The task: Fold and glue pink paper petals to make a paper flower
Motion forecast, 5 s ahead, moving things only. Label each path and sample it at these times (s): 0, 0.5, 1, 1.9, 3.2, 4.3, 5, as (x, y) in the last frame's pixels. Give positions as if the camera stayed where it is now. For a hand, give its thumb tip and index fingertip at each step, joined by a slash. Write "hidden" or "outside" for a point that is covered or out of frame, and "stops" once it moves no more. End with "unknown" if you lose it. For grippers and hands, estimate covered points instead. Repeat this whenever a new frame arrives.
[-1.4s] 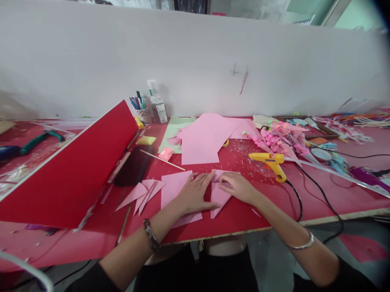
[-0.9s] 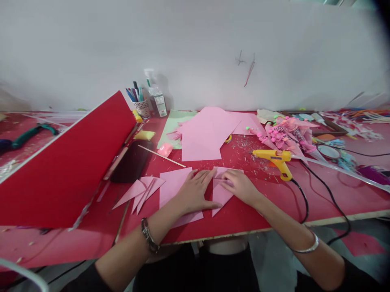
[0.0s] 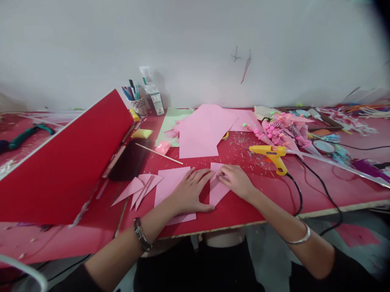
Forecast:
pink paper sheet: (219, 182) (219, 183) (219, 183) (219, 183) (222, 181) (224, 182) (240, 185)
left hand: (215, 211)/(215, 174) (215, 211)/(221, 188) (214, 209)/(223, 194) (201, 219)/(214, 214) (195, 226)/(213, 213) (201, 222)/(215, 214) (228, 197)/(230, 187)
right hand: (218, 176)/(221, 178) (218, 176)/(221, 178) (218, 176)/(221, 178) (218, 175)/(222, 178) (231, 208)/(220, 201) (243, 189)/(236, 174) (255, 187)/(246, 177)

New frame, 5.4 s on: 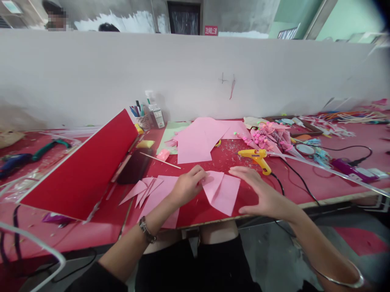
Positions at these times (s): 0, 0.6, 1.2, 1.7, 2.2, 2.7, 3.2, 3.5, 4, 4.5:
pink paper sheet: (221, 190) (212, 202) (211, 194) stops
left hand: (206, 181)/(206, 182) (197, 208)/(206, 203) (201, 208)/(203, 205) (200, 202)/(193, 207) (199, 208)/(212, 203) (195, 211)/(207, 205) (183, 216)/(197, 208) (183, 220)/(196, 209) stops
right hand: (238, 208)/(230, 175) (227, 201)/(219, 198) (219, 206)/(216, 204) (214, 197)/(217, 197) (215, 195)/(217, 196) (215, 197)/(217, 195) (214, 201)/(206, 191) (207, 222)/(201, 204) (226, 213)/(217, 201) (231, 198)/(222, 184)

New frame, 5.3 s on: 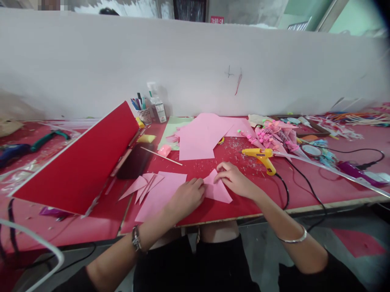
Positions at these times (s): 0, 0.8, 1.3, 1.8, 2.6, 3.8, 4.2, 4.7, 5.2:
pink paper sheet: (216, 187) (217, 189) (215, 190) (215, 192) (216, 192) (206, 189) (206, 189) (203, 192) (208, 199)
small pink paper strip: hidden hidden (224, 187) (228, 187) (241, 178) (165, 135) (167, 135) stops
left hand: (203, 195)/(205, 190) (208, 189)/(208, 178) (209, 188)/(209, 178) (208, 188)/(209, 177) (209, 189)/(209, 177) (161, 138)/(159, 136) (173, 143)/(175, 139) (193, 205)/(201, 182) (202, 213)/(212, 204)
right hand: (222, 178)/(214, 183) (219, 178)/(215, 177) (222, 183)/(220, 174) (230, 188)/(228, 181) (243, 188)/(239, 185) (203, 166)/(199, 163) (201, 164)/(198, 163) (210, 188)/(200, 190) (221, 202)/(214, 206)

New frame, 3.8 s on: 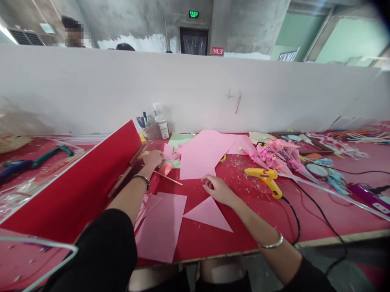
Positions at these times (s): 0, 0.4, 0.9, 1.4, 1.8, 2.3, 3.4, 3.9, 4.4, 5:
pink paper sheet: (208, 214) (208, 214) (205, 217) (211, 226) (213, 228) (217, 237) (213, 224) stops
left hand: (164, 155)/(162, 153) (175, 161)/(178, 157) (195, 235)/(204, 207) (204, 245)/(215, 235) (204, 252)/(214, 241) (206, 250)/(219, 238) (198, 222)/(195, 230) (194, 224)/(199, 217) (190, 232)/(203, 219) (191, 233)/(205, 218)
right hand: (205, 187)/(201, 183) (203, 186)/(201, 184) (213, 215)/(202, 216) (226, 231)/(218, 236) (230, 242)/(221, 239) (231, 244)/(217, 236) (225, 220)/(229, 229) (225, 220)/(228, 228) (223, 220)/(214, 212) (216, 247)/(204, 232)

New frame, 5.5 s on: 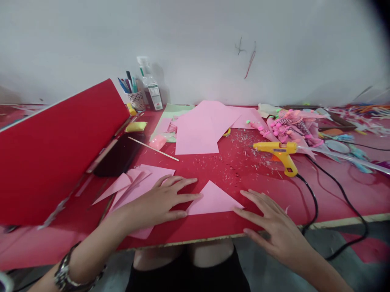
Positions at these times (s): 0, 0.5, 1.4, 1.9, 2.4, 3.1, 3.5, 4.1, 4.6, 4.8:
pink paper sheet: (212, 200) (213, 200) (213, 192) (202, 170) (195, 169) (194, 163) (195, 169) (195, 167) (196, 158) (193, 156)
left hand: (186, 213)/(202, 197) (184, 213)/(204, 193) (199, 202)/(211, 178) (194, 171)/(199, 156) (198, 153)/(194, 159) (196, 161)/(189, 165) (195, 162)/(187, 169) (191, 159)/(190, 161) (176, 149)/(172, 155) (169, 145)/(166, 150)
right hand: (246, 230)/(234, 208) (239, 215)/(231, 197) (225, 203)/(215, 176) (222, 180)/(211, 167) (202, 159)/(208, 169) (205, 157)/(202, 158) (206, 159)/(206, 164) (203, 156)/(203, 160) (210, 147)/(213, 155) (211, 145)/(213, 153)

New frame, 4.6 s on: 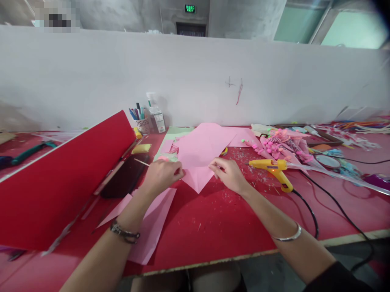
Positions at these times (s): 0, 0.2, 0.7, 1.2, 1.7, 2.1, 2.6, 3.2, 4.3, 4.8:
pink paper sheet: (197, 177) (195, 175) (194, 166) (190, 171) (199, 166) (193, 171) (195, 167) (198, 167) (196, 163) (200, 163)
left hand: (179, 169)/(175, 174) (173, 166)/(170, 170) (190, 173)/(191, 156) (195, 177)/(197, 171) (191, 172)/(187, 180) (185, 171)/(179, 179) (184, 168)/(186, 170) (196, 174)/(194, 176) (194, 169)/(190, 165) (198, 172)/(195, 163)
right hand: (210, 167)/(213, 174) (211, 164)/(213, 172) (208, 167)/(205, 168) (197, 189)/(194, 165) (212, 167)/(210, 152) (214, 172)/(202, 157) (208, 171)/(210, 172) (206, 171)/(207, 161) (208, 168)/(209, 159) (202, 171)/(201, 172)

